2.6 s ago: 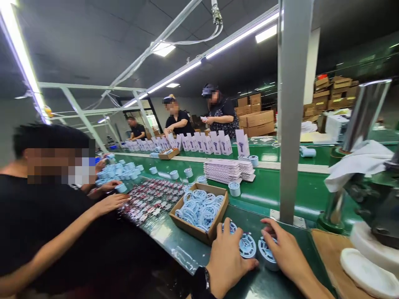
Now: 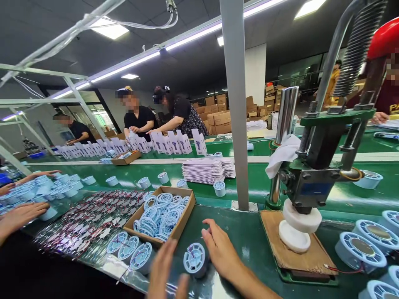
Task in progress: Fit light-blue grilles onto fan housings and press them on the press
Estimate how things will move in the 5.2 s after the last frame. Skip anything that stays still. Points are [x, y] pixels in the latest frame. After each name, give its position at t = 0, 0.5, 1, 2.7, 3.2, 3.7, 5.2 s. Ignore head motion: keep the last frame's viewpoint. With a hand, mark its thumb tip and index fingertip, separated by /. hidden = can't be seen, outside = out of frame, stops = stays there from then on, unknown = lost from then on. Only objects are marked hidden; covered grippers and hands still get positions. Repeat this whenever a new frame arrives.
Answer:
light-blue round fan housing: [196, 260] [174, 270] [150, 281] hidden [150, 258] stops
light-blue round fan housing: [219, 189] [221, 191] [190, 252] hidden [171, 254] stops
light-blue ring grille: hidden hidden hidden hidden [173, 201] [239, 251] [291, 291]
right hand: [206, 230]/[202, 225] [217, 196]/[218, 187] [195, 256]/[191, 255] unknown

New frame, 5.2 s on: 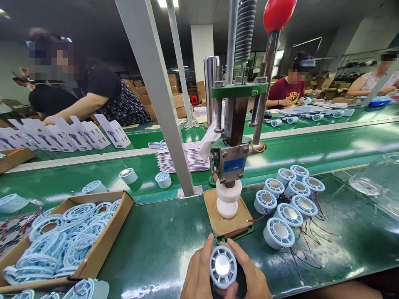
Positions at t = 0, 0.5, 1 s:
light-blue fan housing with metal disc: [223, 270] [222, 264] [214, 210]
light-blue ring grille: [223, 266] [221, 261] [214, 205]

